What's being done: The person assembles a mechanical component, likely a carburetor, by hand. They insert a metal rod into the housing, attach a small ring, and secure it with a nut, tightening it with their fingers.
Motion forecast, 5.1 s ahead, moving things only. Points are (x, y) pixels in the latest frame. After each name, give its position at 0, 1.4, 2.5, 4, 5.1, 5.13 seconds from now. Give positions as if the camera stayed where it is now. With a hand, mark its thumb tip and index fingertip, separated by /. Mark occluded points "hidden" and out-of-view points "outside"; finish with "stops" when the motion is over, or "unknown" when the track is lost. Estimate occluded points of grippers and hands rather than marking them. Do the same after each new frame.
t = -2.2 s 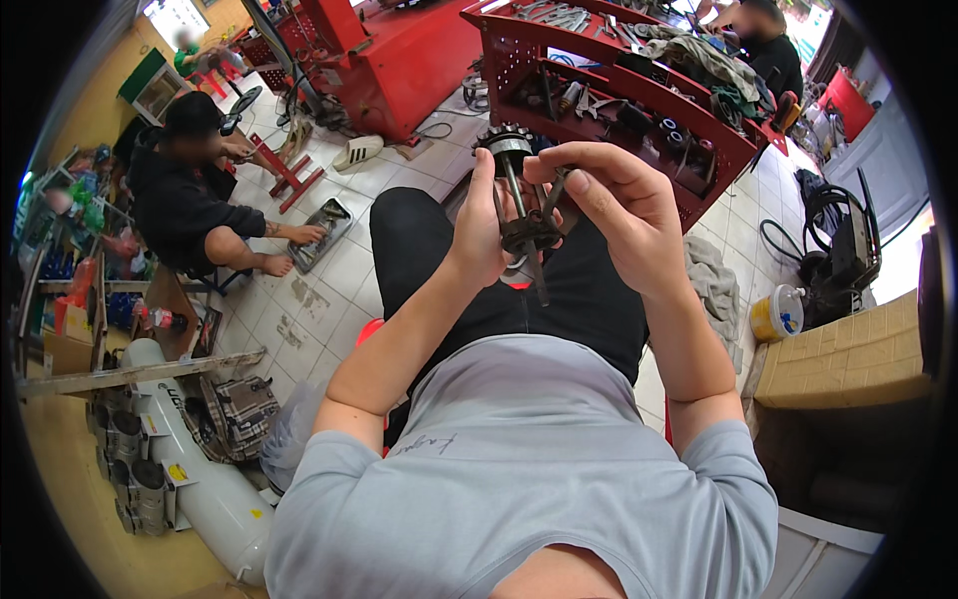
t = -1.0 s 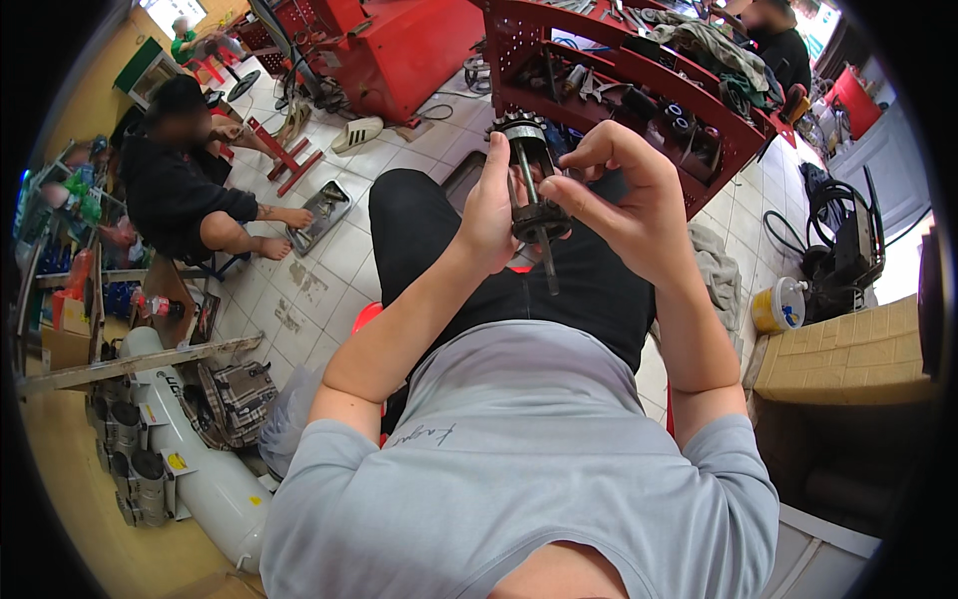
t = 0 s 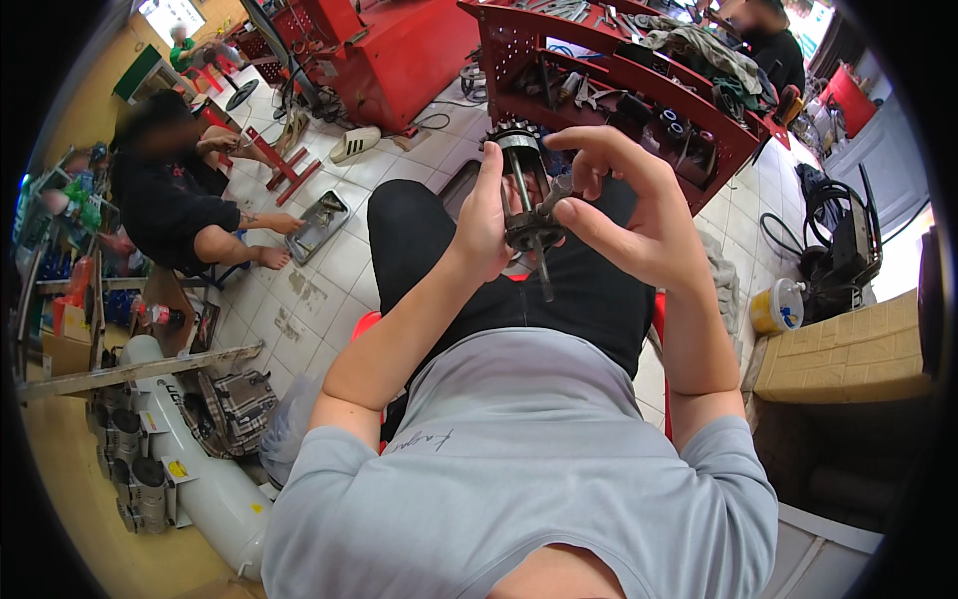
right hand: (571, 200)/(557, 166) (562, 212)/(562, 187) (566, 215)/(556, 182) (569, 217)/(558, 189) (561, 224)/(566, 190) (563, 224)/(566, 192)

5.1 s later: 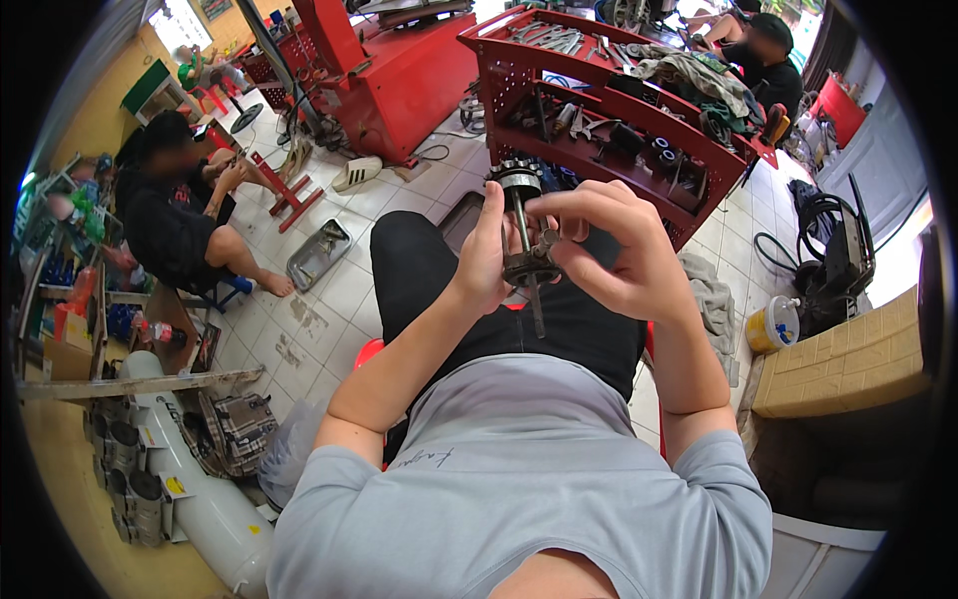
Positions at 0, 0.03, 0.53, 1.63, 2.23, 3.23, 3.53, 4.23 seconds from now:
left hand: (477, 182)/(552, 213) (477, 181)/(553, 213) (477, 182)/(551, 215) (494, 187)/(559, 227) (495, 189)/(560, 226) (488, 184)/(557, 223) stops
right hand: (551, 256)/(555, 224) (553, 256)/(556, 226) (548, 251)/(549, 217) (550, 234)/(539, 208) (545, 232)/(557, 219) (549, 240)/(541, 213) (551, 238)/(540, 210) (548, 236)/(561, 212)

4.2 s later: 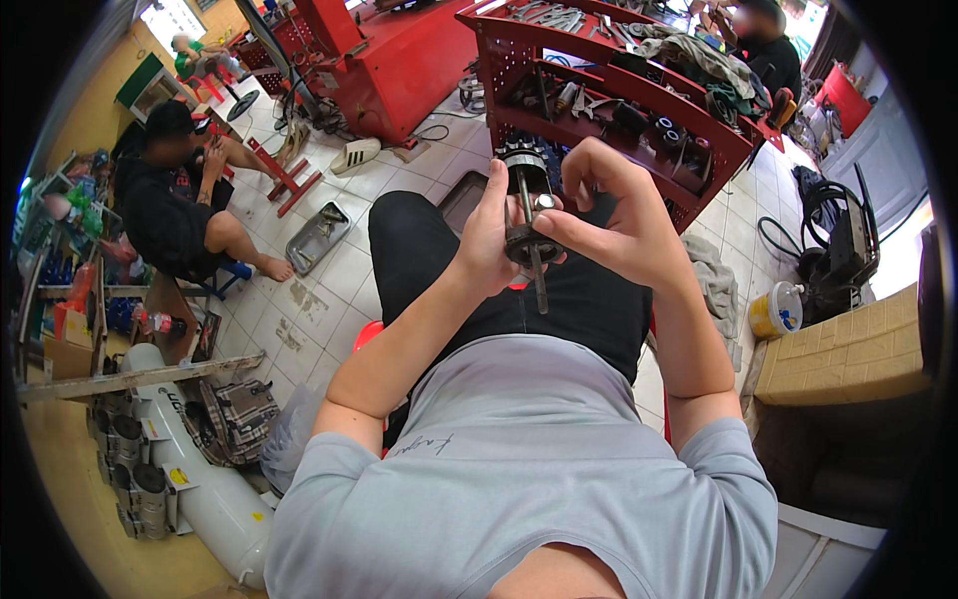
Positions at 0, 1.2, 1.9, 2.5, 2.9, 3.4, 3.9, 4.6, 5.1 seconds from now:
right hand: (551, 213)/(565, 187) (548, 212)/(557, 167) (550, 219)/(542, 170) (557, 215)/(542, 161) (552, 228)/(538, 171) (546, 229)/(537, 170) (551, 216)/(543, 166) (550, 212)/(541, 162) (550, 209)/(546, 158)

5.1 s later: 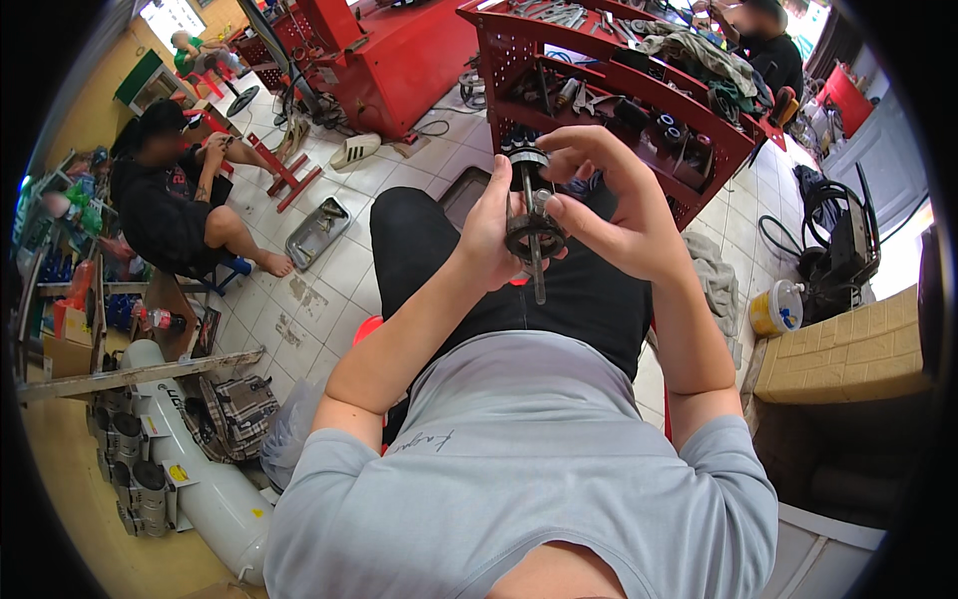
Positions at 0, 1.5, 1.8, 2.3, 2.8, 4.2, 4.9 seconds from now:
cylindrical metal assembly with central rod and toothed end: (530, 207) (529, 209) (521, 201) (496, 194) (505, 191) (524, 211) (517, 202)
silver hex-head bolt: (543, 201) (538, 199) (515, 177) hidden hidden hidden hidden
left hand: (496, 156)/(558, 188) (495, 156)/(558, 194) (477, 157)/(550, 192) (447, 170)/(519, 173) (450, 168)/(521, 171) (491, 164)/(551, 193) (477, 156)/(544, 189)
right hand: (550, 204)/(547, 153) (551, 212)/(527, 178) (564, 222)/(547, 158) (513, 220)/(530, 197) (547, 236)/(526, 158) (539, 197)/(521, 187) (539, 211)/(522, 198)

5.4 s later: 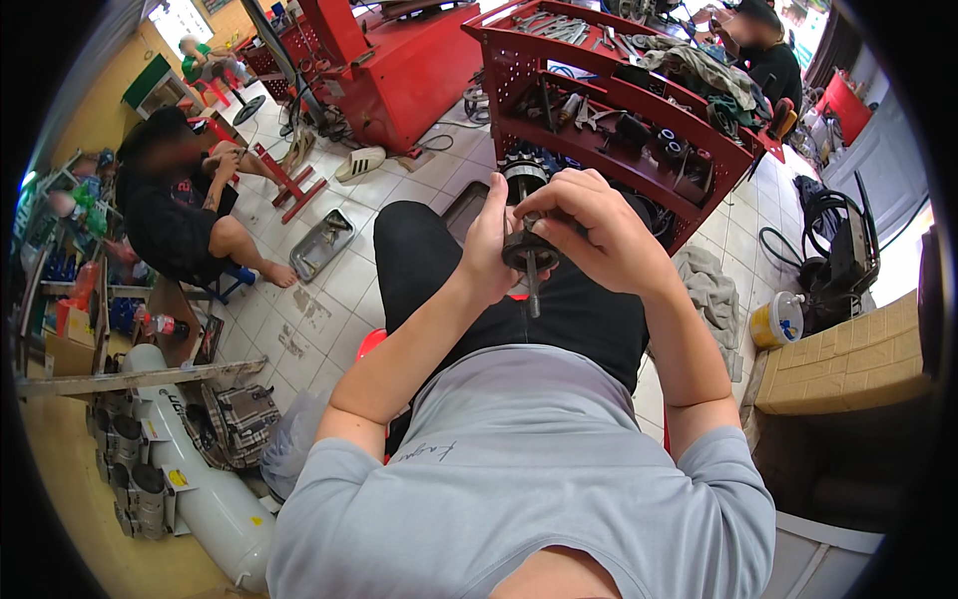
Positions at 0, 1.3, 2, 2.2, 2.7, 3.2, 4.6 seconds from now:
cylindrical metal assembly with central rod and toothed end: (527, 225) (531, 197) (527, 231) (516, 210) (505, 166) (482, 176) (457, 158)
left hand: (491, 178)/(553, 211) (480, 194)/(570, 208) (558, 258)/(550, 198) (558, 238)/(544, 191) (522, 164)/(516, 162) (495, 160)/(489, 170) (465, 137)/(465, 153)
right hand: (544, 229)/(526, 216) (544, 203)/(567, 213) (552, 197)/(572, 208) (546, 179)/(560, 192) (544, 118)/(540, 158) (533, 233)/(533, 236) (523, 285)/(524, 281)

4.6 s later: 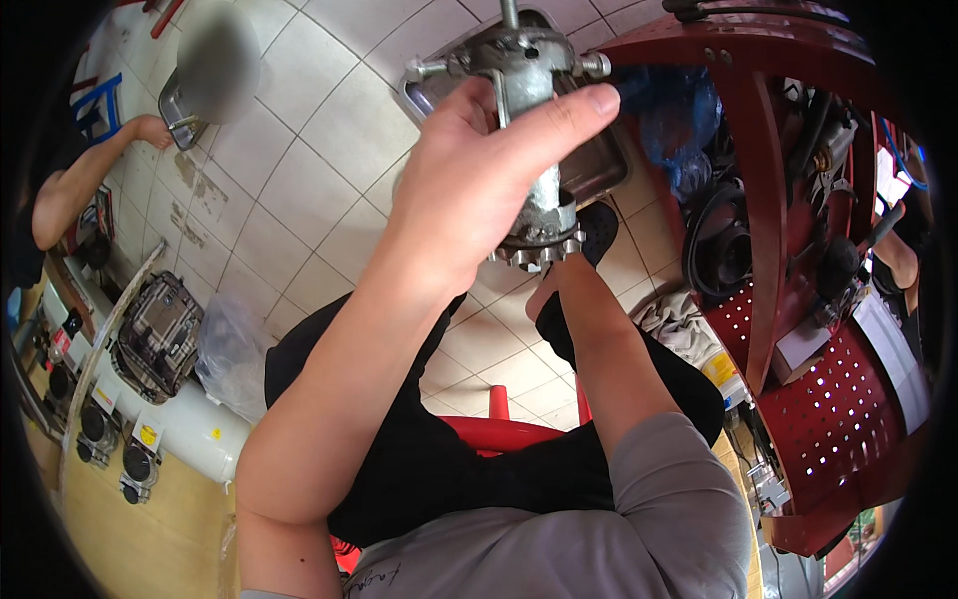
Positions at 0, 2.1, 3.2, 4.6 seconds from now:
cylindrical metal assembly with central rod and toothed end: (527, 142) (641, 292) (648, 299) (586, 236)
left hand: (613, 100)/(567, 98) (695, 291)/(667, 301) (698, 307)/(666, 292) (659, 230)/(638, 207)
right hand: (530, 199)/(534, 191) (518, 187)/(521, 184) (527, 182)/(533, 175) (744, 223)/(753, 199)

